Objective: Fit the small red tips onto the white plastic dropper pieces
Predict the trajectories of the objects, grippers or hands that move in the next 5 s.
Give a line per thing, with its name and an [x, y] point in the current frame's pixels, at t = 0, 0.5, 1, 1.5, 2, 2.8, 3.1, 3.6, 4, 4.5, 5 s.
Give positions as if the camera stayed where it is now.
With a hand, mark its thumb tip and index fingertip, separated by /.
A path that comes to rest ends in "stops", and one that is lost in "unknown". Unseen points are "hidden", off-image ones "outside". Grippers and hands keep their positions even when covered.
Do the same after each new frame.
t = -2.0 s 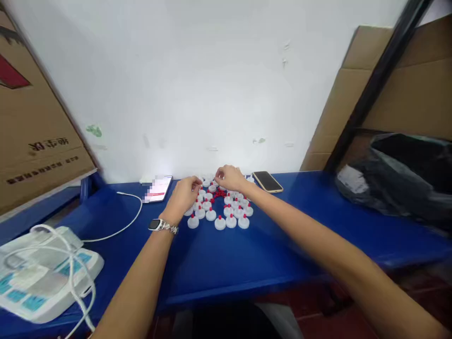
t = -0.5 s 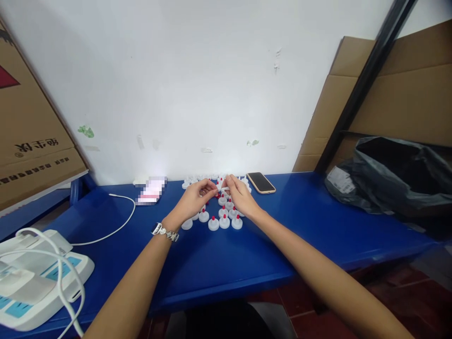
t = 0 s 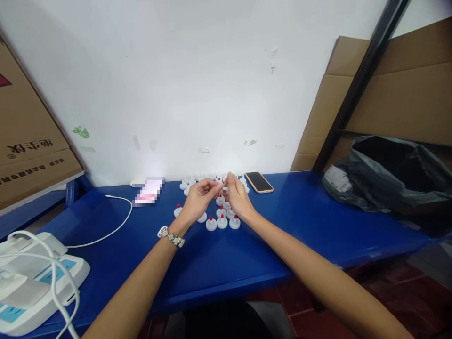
white plastic dropper piece: hidden hidden hidden [198, 187] [196, 186] [218, 189] [218, 190] [221, 187] [222, 187] [223, 187] [216, 190]
small red tip: hidden hidden hidden hidden hidden hidden [207, 188] [215, 183] [219, 183] [221, 184] [212, 186]
left hand: [223, 186]/[221, 189] [220, 184]/[218, 187] [215, 204]/[215, 206] [188, 186]/[189, 190] [188, 187]/[190, 189] [207, 197]/[205, 199] [210, 188]/[208, 190] [217, 184]/[220, 185] [220, 184]/[222, 184] [219, 184]/[218, 185] [205, 178]/[206, 183]

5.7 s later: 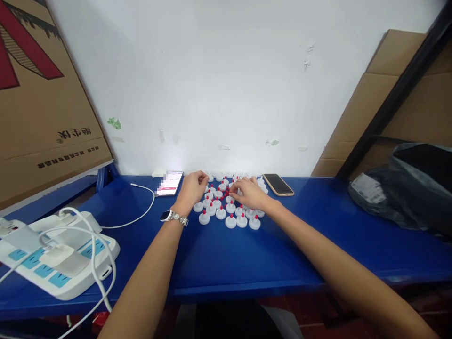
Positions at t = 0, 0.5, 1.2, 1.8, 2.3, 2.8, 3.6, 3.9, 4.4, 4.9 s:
white plastic dropper piece: hidden [215, 184] [224, 178] [235, 188] [234, 189] [238, 188] [246, 185] [246, 189] stops
small red tip: hidden hidden hidden hidden hidden [232, 186] [243, 183] [245, 185] [245, 184] hidden
left hand: [209, 177]/[210, 182] [197, 181]/[201, 181] [220, 189]/[220, 190] [226, 202]/[228, 203] [226, 200]/[227, 202] [237, 191]/[235, 191] [247, 186]/[241, 185] [248, 188]/[243, 187] [248, 186]/[243, 187] [229, 183]/[227, 184]
right hand: [232, 194]/[233, 196] [215, 183]/[218, 183] [222, 172]/[223, 173] [234, 187]/[233, 186] [232, 187]/[232, 188] [240, 175]/[238, 188] [250, 170]/[247, 182] [248, 171]/[246, 184] [248, 173]/[247, 182] [240, 179]/[239, 181]

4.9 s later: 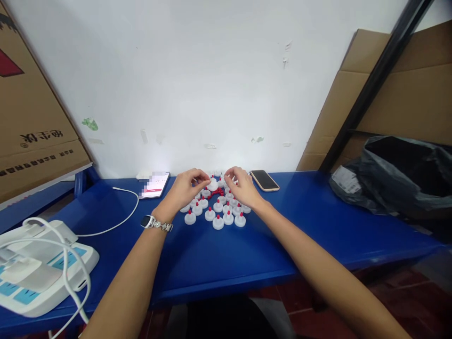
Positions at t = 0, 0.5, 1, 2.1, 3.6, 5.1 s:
white plastic dropper piece: [229, 186] [229, 203] [228, 204] hidden hidden hidden
white plastic dropper piece: hidden hidden hidden [209, 172] [221, 186] [222, 183]
small red tip: hidden hidden hidden hidden [214, 184] [221, 178]
left hand: [213, 182]/[212, 183] [217, 197]/[215, 199] [220, 199]/[218, 200] [204, 189]/[202, 191] [215, 187]/[216, 188] [221, 181]/[217, 184]
right hand: [225, 178]/[225, 179] [231, 200]/[230, 201] [226, 198]/[229, 199] [208, 164]/[210, 167] [221, 185]/[221, 184] [229, 182]/[219, 175]

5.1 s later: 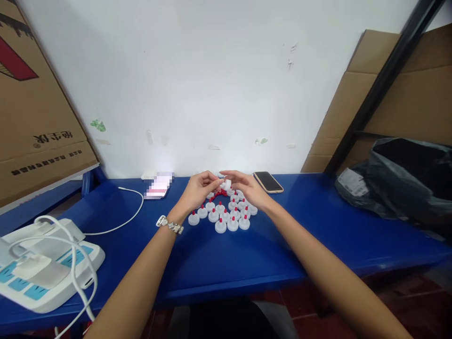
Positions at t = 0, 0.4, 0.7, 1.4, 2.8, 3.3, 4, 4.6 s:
white plastic dropper piece: hidden hidden hidden [201, 180] [228, 182] [230, 184] [232, 183] [229, 188]
left hand: [225, 182]/[221, 186] [228, 196]/[230, 199] [224, 189]/[225, 192] [201, 192]/[201, 193] [227, 182]/[224, 182] [232, 184]/[228, 185] [206, 190]/[207, 192] [205, 196]/[207, 199]
right hand: [233, 184]/[223, 176] [230, 183]/[226, 184] [228, 179]/[227, 184] [202, 175]/[202, 175] [231, 174]/[231, 184] [232, 172]/[234, 182] [237, 170]/[233, 177] [233, 172]/[226, 183]

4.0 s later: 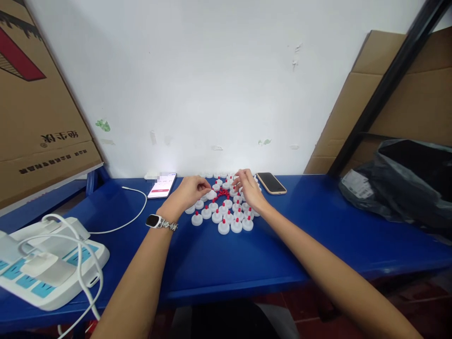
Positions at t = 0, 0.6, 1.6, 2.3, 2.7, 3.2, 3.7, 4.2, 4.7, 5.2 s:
white plastic dropper piece: hidden hidden [208, 176] [225, 188] [226, 187] [228, 187] [228, 184] [231, 185] [233, 184] [230, 187]
small red tip: hidden hidden hidden hidden hidden [222, 185] [222, 180] [228, 180] [231, 179] hidden
left hand: [209, 190]/[210, 192] [208, 196]/[210, 200] [211, 188]/[211, 189] [215, 195]/[214, 198] [217, 186]/[216, 188] [228, 190]/[224, 187] [226, 177]/[222, 184] [230, 179]/[223, 185] [235, 179]/[227, 186] [223, 185]/[221, 189]
right hand: [240, 171]/[236, 177] [236, 173]/[230, 183] [210, 169]/[210, 167] [228, 184]/[228, 185] [227, 184]/[227, 185] [226, 182]/[226, 185] [236, 172]/[232, 185] [236, 172]/[232, 185] [236, 172]/[230, 182] [230, 184]/[231, 188]

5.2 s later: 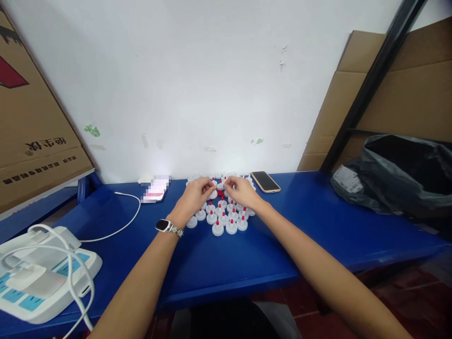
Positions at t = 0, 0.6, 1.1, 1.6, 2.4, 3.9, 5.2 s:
white plastic dropper piece: [224, 188] [227, 207] hidden hidden hidden hidden hidden
white plastic dropper piece: hidden hidden hidden hidden [220, 185] [229, 188] [230, 184]
left hand: [216, 187]/[214, 191] [222, 195]/[221, 199] [203, 186]/[203, 193] [206, 189]/[205, 196] [211, 196]/[211, 197] [224, 184]/[225, 182] [211, 194]/[212, 197]
right hand: [224, 185]/[225, 189] [228, 197]/[230, 202] [215, 174]/[216, 176] unknown

